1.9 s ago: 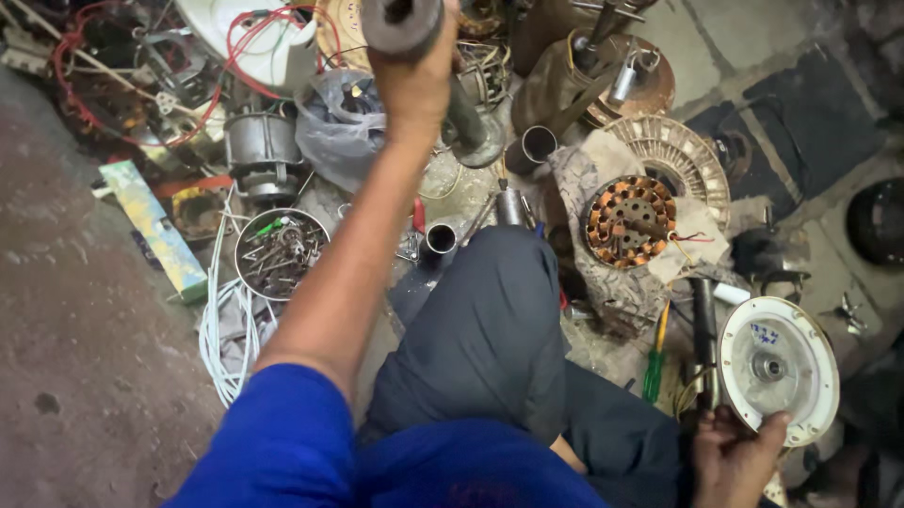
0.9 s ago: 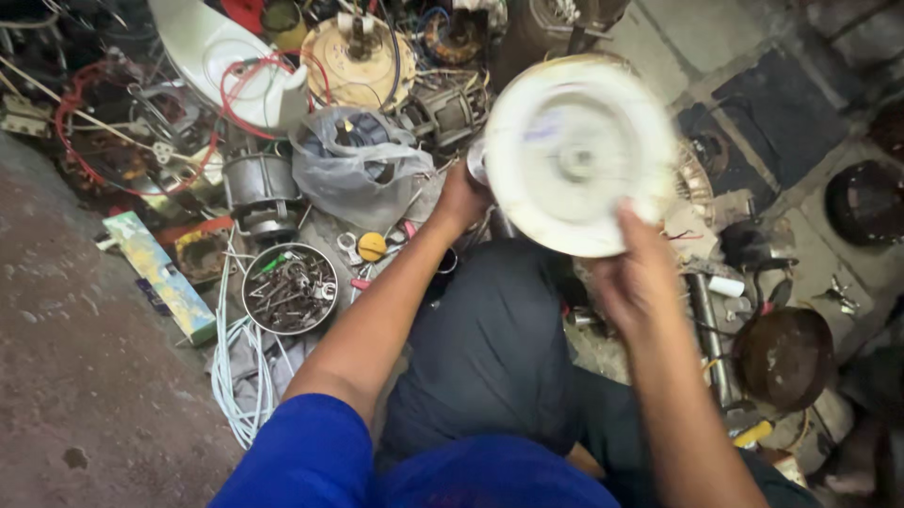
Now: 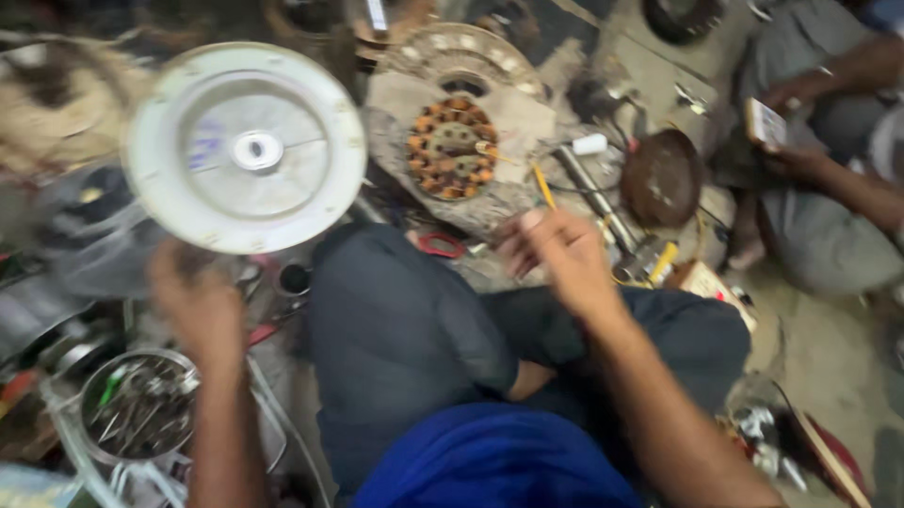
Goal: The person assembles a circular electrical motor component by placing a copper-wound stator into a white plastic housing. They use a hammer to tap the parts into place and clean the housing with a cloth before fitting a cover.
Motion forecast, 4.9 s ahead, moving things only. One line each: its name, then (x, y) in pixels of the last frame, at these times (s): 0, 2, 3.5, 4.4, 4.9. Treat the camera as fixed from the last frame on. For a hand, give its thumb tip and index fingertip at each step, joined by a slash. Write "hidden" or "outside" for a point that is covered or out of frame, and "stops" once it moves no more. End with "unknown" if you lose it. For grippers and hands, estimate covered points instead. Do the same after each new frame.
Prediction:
white round motor housing: (247, 148) hidden (305, 177) (317, 159) (324, 159)
metal hammer: (605, 212) (738, 406) (363, 191) (340, 158) (327, 167)
left hand: (216, 269)/(183, 234) (643, 374)/(665, 334) (238, 218)/(213, 196) (243, 209)/(208, 183) (249, 208)/(204, 180)
right hand: (532, 220)/(509, 233) (699, 369)/(680, 379) (422, 253)/(422, 201) (410, 232)/(409, 165) (396, 237)/(397, 172)

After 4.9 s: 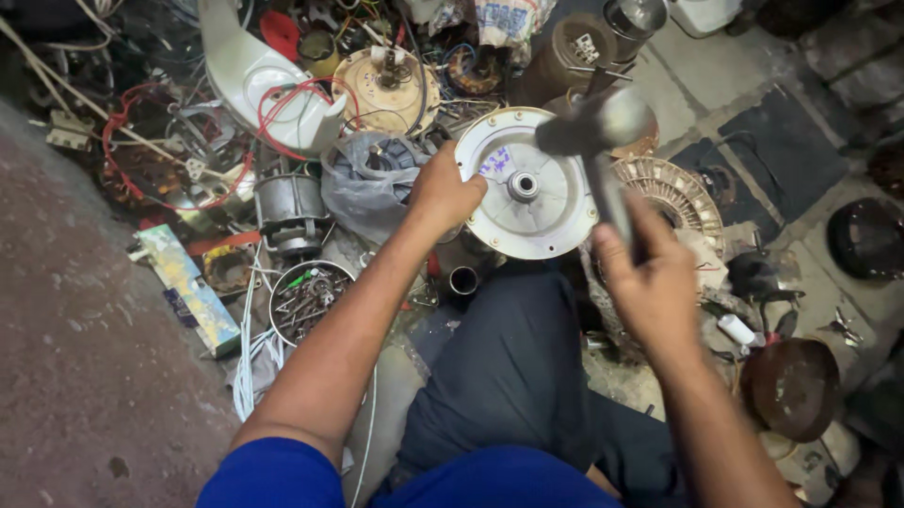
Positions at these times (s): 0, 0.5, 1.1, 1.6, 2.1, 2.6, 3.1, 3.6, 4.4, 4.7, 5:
white round motor housing: (525, 183) (525, 182) (519, 186) (521, 185) (516, 178) (528, 166) (588, 319) (631, 389) (603, 376) (611, 351) (576, 324)
metal hammer: (599, 158) (561, 187) (576, 172) (605, 154) (667, 277) (731, 460) (745, 428) (755, 421) stops
left hand: (478, 179)/(461, 149) (476, 177)/(464, 148) (476, 177)/(460, 149) (473, 178)/(458, 150) (473, 177)/(465, 150) (521, 226)/(526, 179) (643, 361)/(620, 302) (678, 491)/(679, 387) (626, 420)/(662, 368) (603, 243)/(572, 252) (704, 412)/(664, 299)
right hand: (595, 232)/(617, 195) (579, 232)/(600, 198) (587, 230)/(602, 197) (597, 226)/(619, 186) (641, 321)/(654, 326) (716, 454)/(726, 456) (740, 427)/(783, 418) (692, 432)/(721, 415) (642, 434)/(607, 391) (666, 438)/(624, 374) (621, 407)/(602, 333)

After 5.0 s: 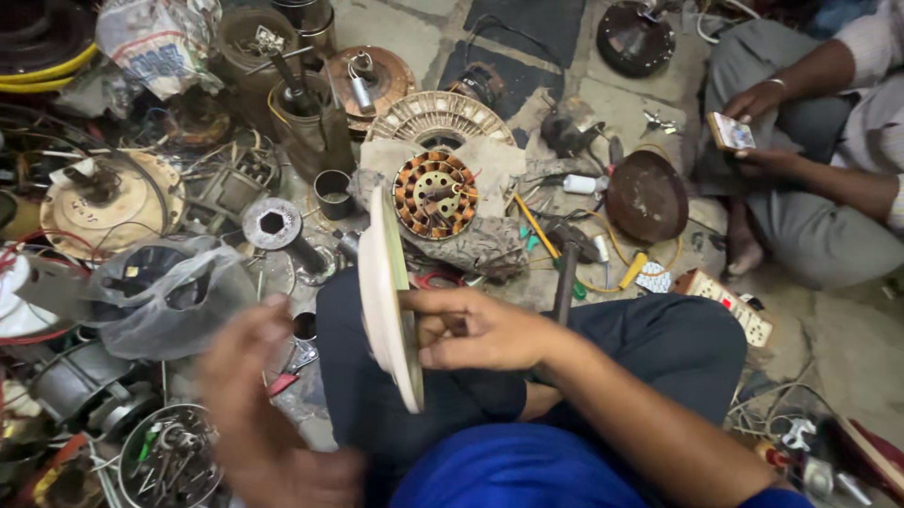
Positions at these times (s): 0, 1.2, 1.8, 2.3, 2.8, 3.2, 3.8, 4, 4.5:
white round motor housing: (390, 299) (404, 380) stops
copper-wound stator with shaft: (435, 195) (435, 195) (455, 190) (465, 194) (448, 184) (443, 183) (517, 186) (554, 220) (553, 278)
left hand: (341, 405)/(268, 321) (355, 311)/(351, 296) (419, 219)/(431, 179) (459, 181)/(458, 165) (459, 179)/(459, 165) (463, 177)/(460, 166) (498, 125)/(495, 120) (529, 139)/(529, 131) (403, 289)/(368, 226)
right hand: (425, 364)/(383, 308) (457, 208)/(471, 174) (464, 176)/(471, 168) (466, 171)/(466, 161) (463, 168)/(458, 140) (467, 164)/(479, 156) (583, 205)/(514, 176) (607, 204)/(518, 173) (624, 280)/(537, 236)

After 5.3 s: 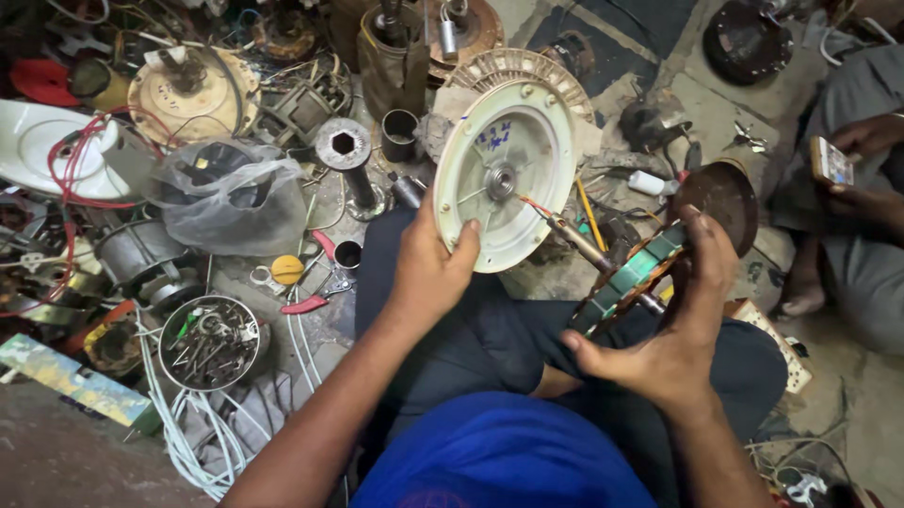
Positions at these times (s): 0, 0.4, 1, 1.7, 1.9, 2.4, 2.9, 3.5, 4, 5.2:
white round motor housing: (504, 176) (504, 181) (529, 199) (488, 198) (463, 190) (514, 141) (421, 176) (458, 323) stops
copper-wound stator with shaft: (629, 282) (609, 270) (585, 254) (508, 208) (476, 191) (537, 167) (617, 204) (618, 243) (608, 248) (672, 260)
left hand: (474, 223)/(453, 174) (468, 226)/(447, 170) (479, 246)/(469, 190) (469, 269)/(436, 196) (445, 251)/(417, 190) (459, 236)/(412, 156) (376, 230)/(337, 169) (525, 226)/(513, 190) (542, 209)/(541, 190) (619, 184)/(598, 165)
right hand: (565, 327)/(701, 220) (551, 316)/(670, 215) (530, 306)/(641, 192) (491, 281)/(513, 120) (470, 266)/(474, 99) (506, 223)/(575, 67) (628, 216)/(631, 134) (698, 252)/(627, 191) (652, 275)/(614, 203) (745, 269)/(669, 224)

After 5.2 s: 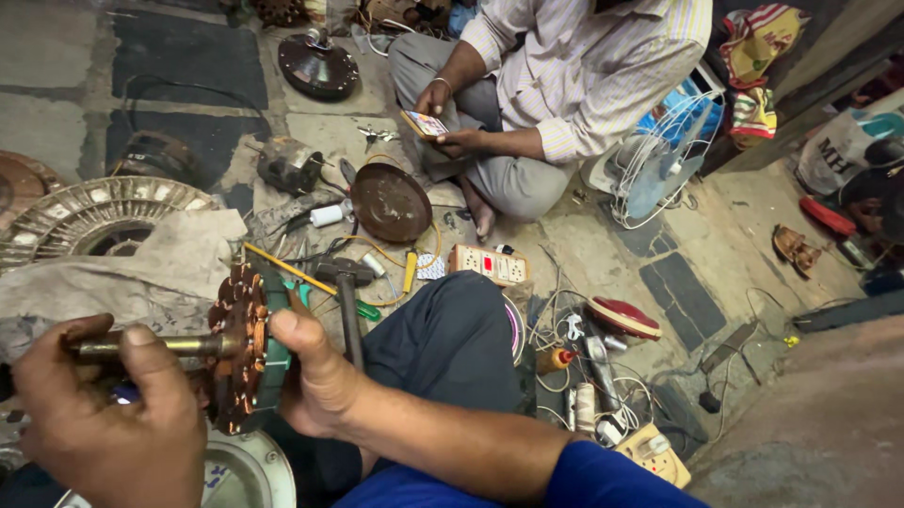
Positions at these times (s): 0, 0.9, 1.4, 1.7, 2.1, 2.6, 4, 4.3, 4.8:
white round motor housing: (226, 477) (226, 477) (226, 477) outside (142, 398) (137, 382) outside outside outside
copper-wound stator with shaft: (250, 347) (231, 348) (208, 368) (202, 368) (185, 426) (146, 471) outside outside outside
left hand: (135, 334)/(96, 335) (132, 372)/(97, 344) (111, 433)/(37, 399) outside outside outside outside outside outside
right hand: (282, 322)/(236, 315) (234, 379)/(227, 301) (209, 412)/(227, 278) (197, 437)/(227, 279) (199, 498)/(163, 382) outside/(78, 466) outside outside outside

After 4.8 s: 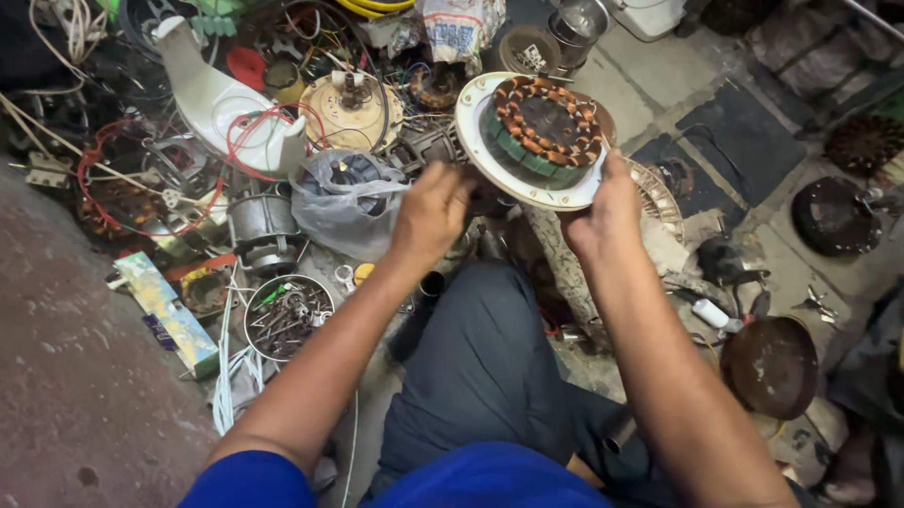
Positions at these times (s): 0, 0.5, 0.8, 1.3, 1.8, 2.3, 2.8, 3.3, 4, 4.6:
white round motor housing: (531, 144) (507, 152) (493, 167) (486, 175) (491, 173) (492, 177) (484, 175) (483, 174) (485, 175) (487, 186)
copper-wound stator with shaft: (544, 128) (518, 135) (499, 154) (488, 167) (496, 163) (496, 166) (491, 166) (490, 166) (492, 167) (484, 182)
metal hammer: (620, 430) (620, 430) (620, 430) (620, 430) (650, 385) (709, 242) (540, 143) (528, 127) (583, 92) (616, 443)
flanged metal pipe stand: (463, 226) (471, 234) (477, 240) hidden hidden hidden hidden hidden hidden hidden
left hand: (465, 183)/(468, 173) (482, 211)/(476, 185) (396, 178)/(409, 161) (421, 178)/(411, 146) (515, 217)/(464, 119) (515, 216)/(460, 122) (517, 216)/(449, 122) (515, 219)/(451, 122) (512, 219)/(453, 124) (469, 191)/(473, 170)
right hand: (614, 149)/(582, 134) (593, 155)/(562, 138) (575, 172)/(555, 163) (603, 240)/(600, 236) (648, 346)/(639, 353) (691, 269)/(700, 256) (557, 201)/(572, 158) (549, 187)/(560, 146) (593, 173)/(620, 128) (602, 472)/(606, 469)

